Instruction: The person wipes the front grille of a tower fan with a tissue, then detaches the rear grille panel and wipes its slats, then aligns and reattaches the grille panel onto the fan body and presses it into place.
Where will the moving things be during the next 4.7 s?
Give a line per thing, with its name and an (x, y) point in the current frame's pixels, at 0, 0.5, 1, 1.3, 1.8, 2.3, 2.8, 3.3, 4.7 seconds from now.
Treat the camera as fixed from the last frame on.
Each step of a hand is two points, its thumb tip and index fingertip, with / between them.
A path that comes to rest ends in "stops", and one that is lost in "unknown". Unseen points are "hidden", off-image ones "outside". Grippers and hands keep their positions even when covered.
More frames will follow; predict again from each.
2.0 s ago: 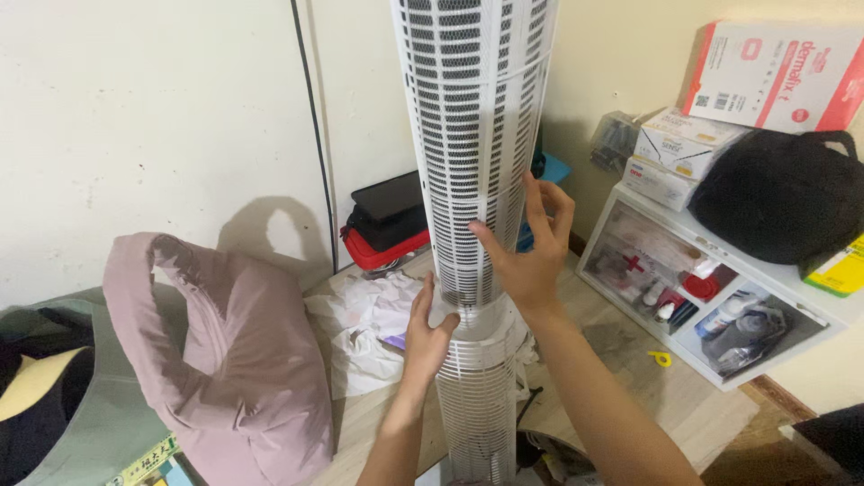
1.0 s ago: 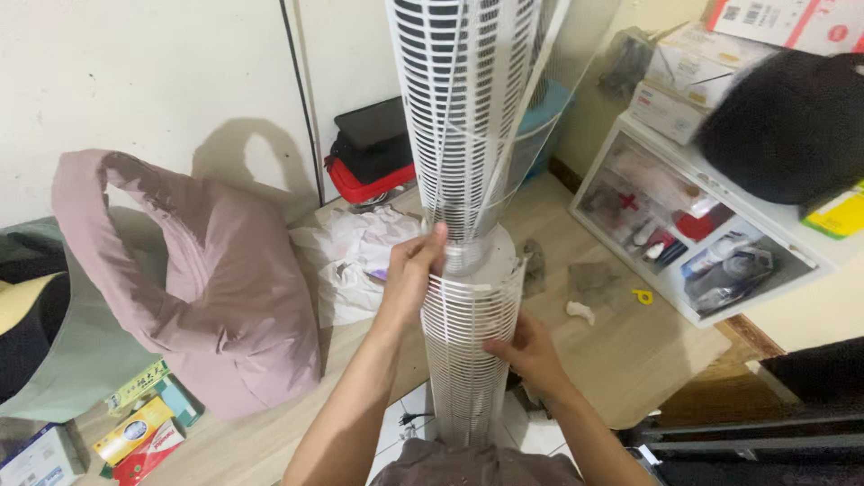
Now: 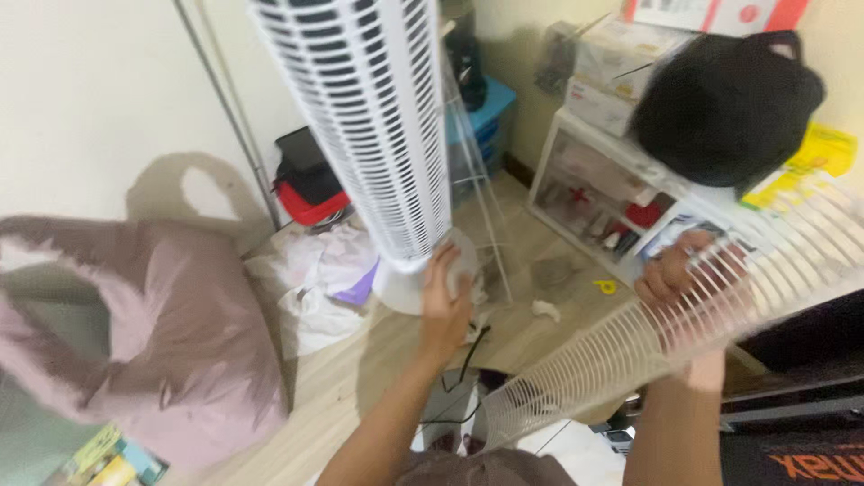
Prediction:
white curved slatted grille panel: (655, 331) (628, 333) (605, 258) (441, 219) (435, 194) (445, 173) (444, 165) (446, 168) (609, 162)
translucent mesh filter with thin frame: (475, 189) (477, 176) (452, 80) outside (383, 1) (387, 57) (384, 61) (382, 71) (403, 54)
left hand: (472, 269)/(454, 243) (501, 202)/(500, 181) (429, 226)/(425, 192) (386, 187)/(340, 139) (360, 169)/(321, 119) (356, 159)/(343, 112) (357, 157)/(344, 110) (365, 172)/(353, 135) (388, 172)/(353, 134)
right hand: (738, 249)/(696, 256) (663, 267)/(636, 297) (579, 168)/(531, 172) (462, 118)/(453, 110) (468, 93)/(463, 95) (467, 81)/(469, 50) (463, 73)/(464, 41) (460, 79)/(461, 45) outside/(828, 55)

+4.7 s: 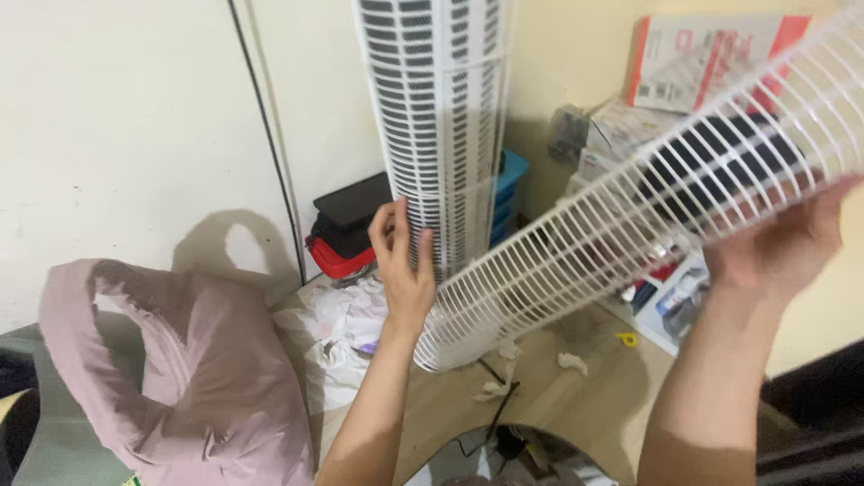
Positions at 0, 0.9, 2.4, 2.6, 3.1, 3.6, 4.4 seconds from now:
white curved slatted grille panel: (635, 223) (547, 260) (568, 68) (446, 82) (416, 107) (401, 122) (454, 95)
translucent mesh filter with thin frame: (448, 135) (447, 143) (430, 129) (416, 123) hidden hidden hidden
left hand: (429, 232)/(403, 199) (445, 233)/(413, 202) (456, 247)/(407, 208) (443, 254)/(402, 209) (421, 253)/(392, 215) (391, 252)/(390, 218) (417, 238)/(404, 197)
right hand: (852, 188)/(803, 140) (632, 178)/(644, 136) (498, 241)/(593, 155) (438, 251)/(537, 171) (416, 274)/(497, 217) (405, 279)/(486, 220) (424, 238)/(499, 195)

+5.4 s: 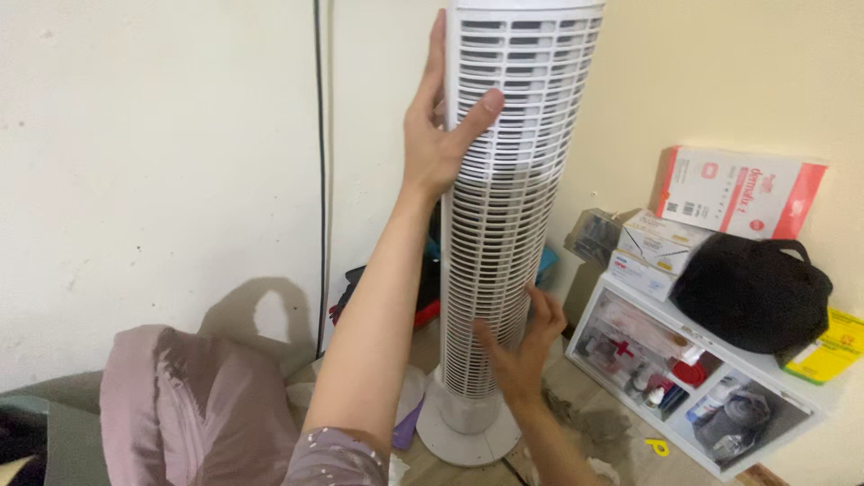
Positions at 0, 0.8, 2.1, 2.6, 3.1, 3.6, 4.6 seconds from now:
white curved slatted grille panel: (502, 216) (493, 224) (487, 245) (490, 241) (503, 236) (499, 239) (525, 221)
left hand: (498, 104)/(443, 21) (444, 62)/(439, 40) (416, 56)/(460, 47) (403, 61)/(451, 32) (510, 93)/(450, 13) (512, 101)/(440, 15) (507, 75)/(488, 7)
right hand: (476, 324)/(534, 286) (510, 97)/(588, 33) (460, 156)/(584, 80) (458, 158)/(593, 79) (466, 148)/(624, 44) (471, 156)/(603, 66) (497, 164)/(684, 63)

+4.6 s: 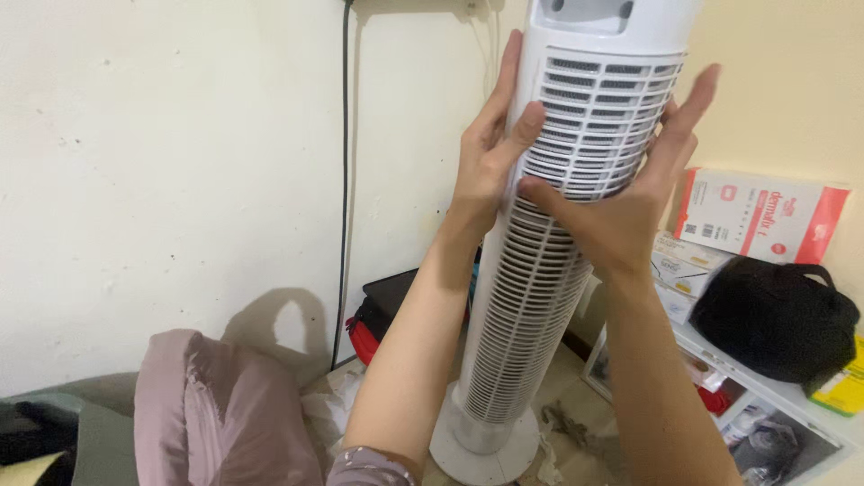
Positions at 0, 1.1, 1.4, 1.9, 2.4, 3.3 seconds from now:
white curved slatted grille panel: (547, 243) (528, 250) (537, 252) (538, 265) (543, 241) (550, 305)
translucent mesh filter with thin frame: hidden hidden (510, 281) (506, 291) (489, 258) (513, 244)
left hand: (531, 106)/(514, 43) (491, 235)/(475, 201) (506, 237)/(506, 228) (494, 255)/(496, 225) (466, 160)/(461, 140) (486, 127)/(450, 99)
right hand: (520, 188)/(704, 97) (516, 183)/(632, 97) (528, 192)/(639, 93) (519, 205)/(621, 105) (502, 225)/(643, 142) (587, 175)/(573, 142)

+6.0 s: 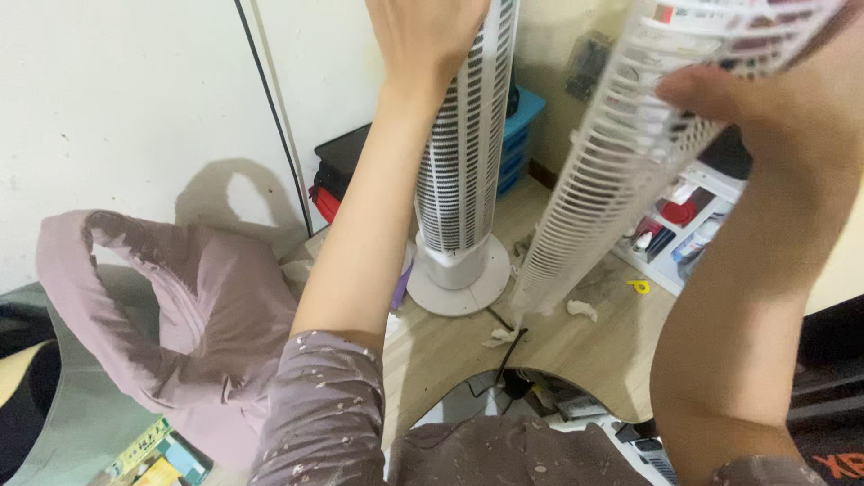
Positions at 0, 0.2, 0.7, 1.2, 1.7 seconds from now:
white curved slatted grille panel: (628, 142) (564, 126) (446, 57) (454, 37) (459, 27)
translucent mesh filter with thin frame: hidden (464, 102) (452, 73) hidden hidden
right hand: (676, 92)/(711, 26) outside outside outside outside

